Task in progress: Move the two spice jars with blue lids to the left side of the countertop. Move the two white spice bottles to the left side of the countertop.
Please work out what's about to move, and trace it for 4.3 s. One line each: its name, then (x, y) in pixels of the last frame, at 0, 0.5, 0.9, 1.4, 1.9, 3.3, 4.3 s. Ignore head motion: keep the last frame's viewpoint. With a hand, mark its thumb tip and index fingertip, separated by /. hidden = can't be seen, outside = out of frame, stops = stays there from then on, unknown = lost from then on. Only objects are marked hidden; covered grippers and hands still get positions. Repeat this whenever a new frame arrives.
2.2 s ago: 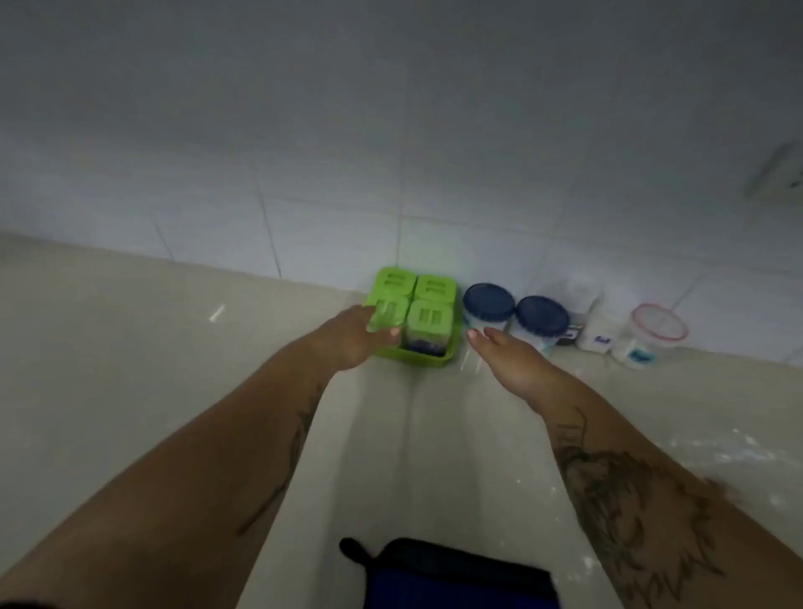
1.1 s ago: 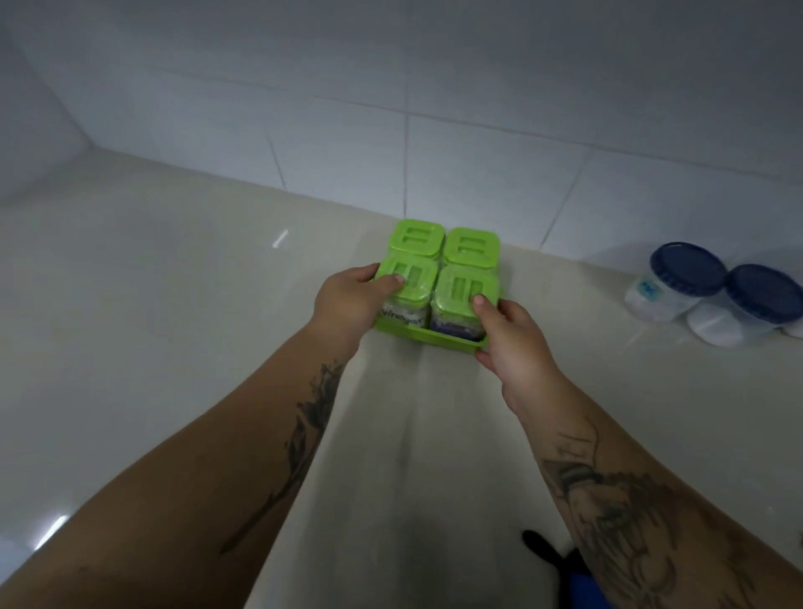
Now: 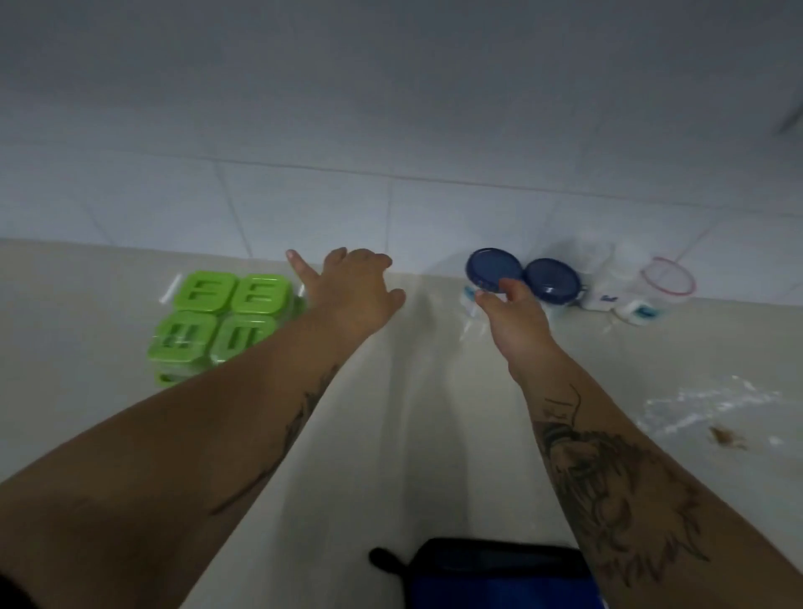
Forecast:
spice jar with blue lid: (491, 275) (498, 277) (487, 284) (448, 302) (198, 443) (161, 404) (161, 404)
spice jar with blue lid: (550, 286) (541, 287) (534, 299) (505, 316) (292, 436) (246, 404) (246, 404)
left hand: (402, 288)/(389, 259) (513, 305)/(494, 245) (496, 304)/(482, 249) (464, 321)/(442, 269) (225, 469)/(171, 398) (439, 360)/(423, 308) (603, 270)/(588, 234)
right hand: (480, 289)/(497, 279) (528, 305)/(559, 268) (530, 321)/(558, 276) (489, 332)/(520, 291) (256, 481)/(308, 397) (549, 310)/(566, 281) (621, 276)/(627, 237)

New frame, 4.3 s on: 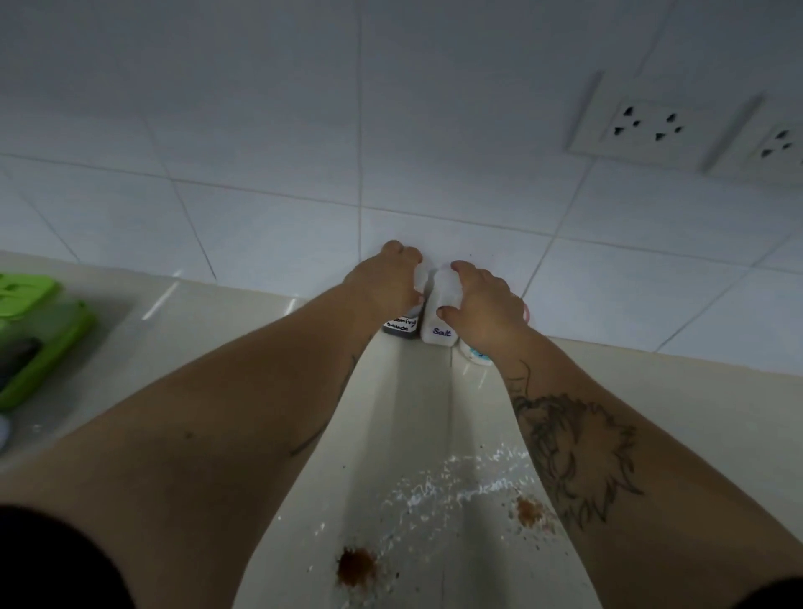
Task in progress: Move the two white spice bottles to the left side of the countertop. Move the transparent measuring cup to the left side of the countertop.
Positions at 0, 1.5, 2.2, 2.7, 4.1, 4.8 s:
white bottle with dark spice: (406, 308) outside outside outside stops
white salt bottle: (442, 308) outside outside stops
transparent cup with red rim: (483, 349) (483, 349) (483, 349) (483, 349) (257, 453) outside
left hand: (420, 297)/(415, 257) outside outside (195, 469)/(224, 407) (133, 482)/(145, 447) outside
right hand: (441, 306)/(456, 262) outside outside (299, 425)/(339, 380) (194, 484)/(256, 424) outside

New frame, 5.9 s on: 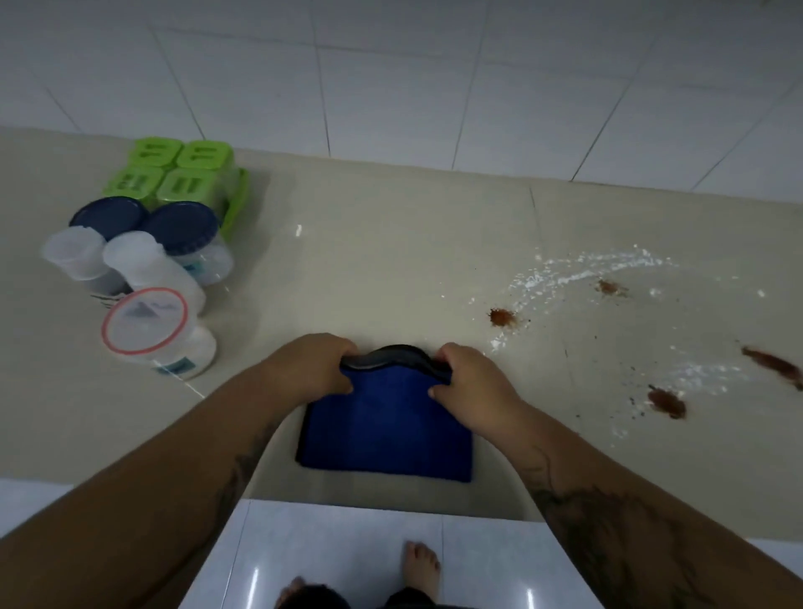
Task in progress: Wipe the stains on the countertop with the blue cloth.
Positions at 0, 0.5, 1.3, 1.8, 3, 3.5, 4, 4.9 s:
blue cloth with black trim: (386, 414) (425, 392) (463, 356) (521, 361) (458, 324) (534, 395) (562, 318) (641, 452)
left hand: (351, 387)/(357, 374) (381, 291)/(389, 264) (376, 304)/(361, 277) (374, 294)/(362, 265) (347, 254)/(343, 229) (356, 340)/(364, 312) (440, 347)/(432, 314) (500, 368)/(490, 334)
right hand: (431, 385)/(431, 358) (407, 430)/(388, 371) (409, 360)/(411, 321) (473, 346)/(486, 308) (416, 311)/(432, 274) (493, 387)/(493, 350) (545, 303)/(532, 280) (599, 492)/(573, 439)

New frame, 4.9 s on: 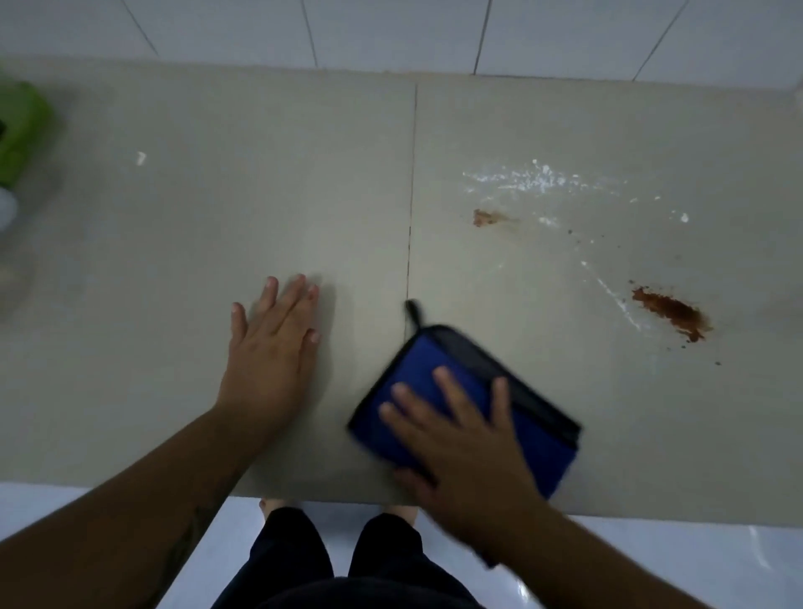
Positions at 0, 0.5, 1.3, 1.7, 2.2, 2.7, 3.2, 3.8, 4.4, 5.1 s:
blue cloth with black trim: (467, 421) (528, 344) (526, 264) (632, 180) (560, 119) (494, 114) (510, 272) (766, 210) (746, 249) (650, 342)
left hand: (309, 328)/(310, 286) (286, 316)/(278, 281) (401, 212)/(387, 171) (409, 177)/(397, 138) (408, 151)/(397, 115) (405, 153)/(393, 110) (410, 185)/(403, 141) (513, 234)/(470, 193) (529, 243)/(494, 205) (472, 298)/(441, 255)
right hand: (396, 471)/(389, 408) (460, 354)/(461, 304) (470, 253)/(483, 212) (588, 164)/(606, 139) (519, 108)/(530, 80) (465, 112)/(462, 83) (462, 270)/(475, 228) (721, 205)/(723, 173) (707, 245)/(690, 219) (591, 389)/(589, 334)

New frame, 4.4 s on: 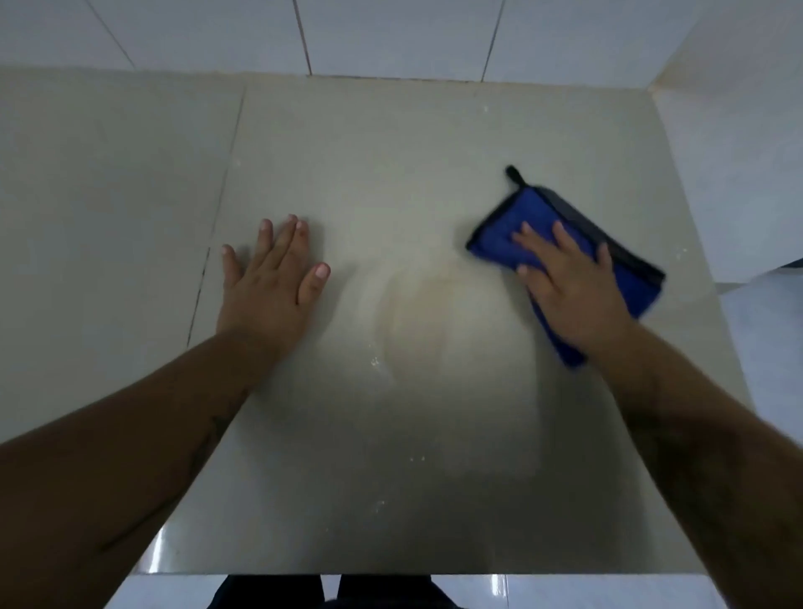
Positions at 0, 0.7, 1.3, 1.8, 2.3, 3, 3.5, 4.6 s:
blue cloth with black trim: (565, 266) (445, 374) (422, 391) (332, 399) (336, 402) (342, 401) (349, 382) (109, 508)
left hand: (320, 267)/(299, 222) (256, 330)/(236, 281) (209, 415)/(224, 352) (105, 421)/(128, 355) (184, 397)/(203, 338) (338, 325)/(349, 304) (237, 313)/(235, 274) outside/(8, 326)
right hand: (523, 263)/(518, 233) (378, 429)/(388, 366) (354, 478)/(394, 397) (267, 381)/(323, 337) (333, 375)/(374, 327) (409, 365)/(417, 360) (271, 390)/(322, 309) (51, 555)/(76, 465)

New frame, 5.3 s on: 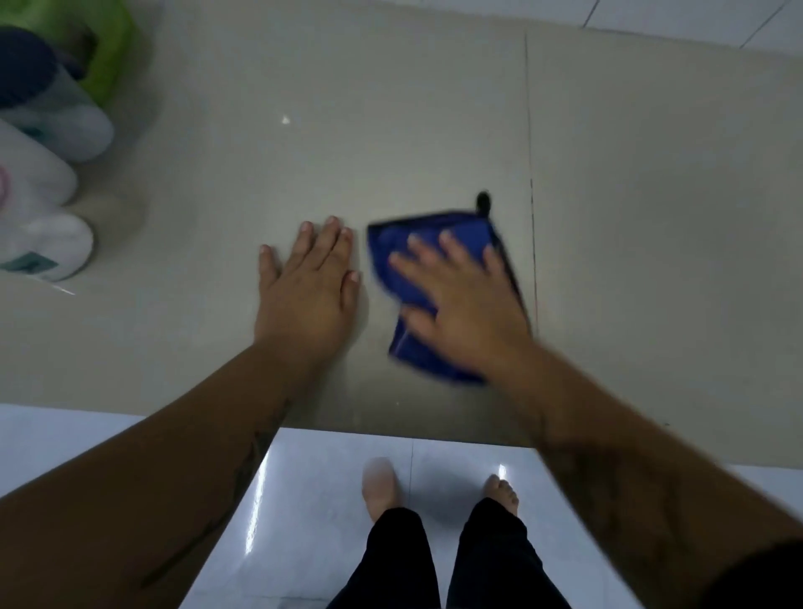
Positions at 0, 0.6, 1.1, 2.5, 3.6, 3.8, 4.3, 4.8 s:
blue cloth with black trim: (445, 291) (420, 319) (668, 371) outside outside outside (707, 128) outside
left hand: (349, 269)/(344, 226) (306, 259)/(305, 208) (332, 265)/(330, 224) (668, 257)/(655, 222) (729, 229)/(717, 196) (682, 202)/(664, 171) (661, 148)/(631, 116) (665, 154)/(628, 127)
right hand: (405, 307)/(397, 250) (378, 343)/(365, 285) (626, 361)/(648, 316) outside (791, 364)/(764, 305) (795, 220)/(792, 177) (683, 128)/(671, 90) outside

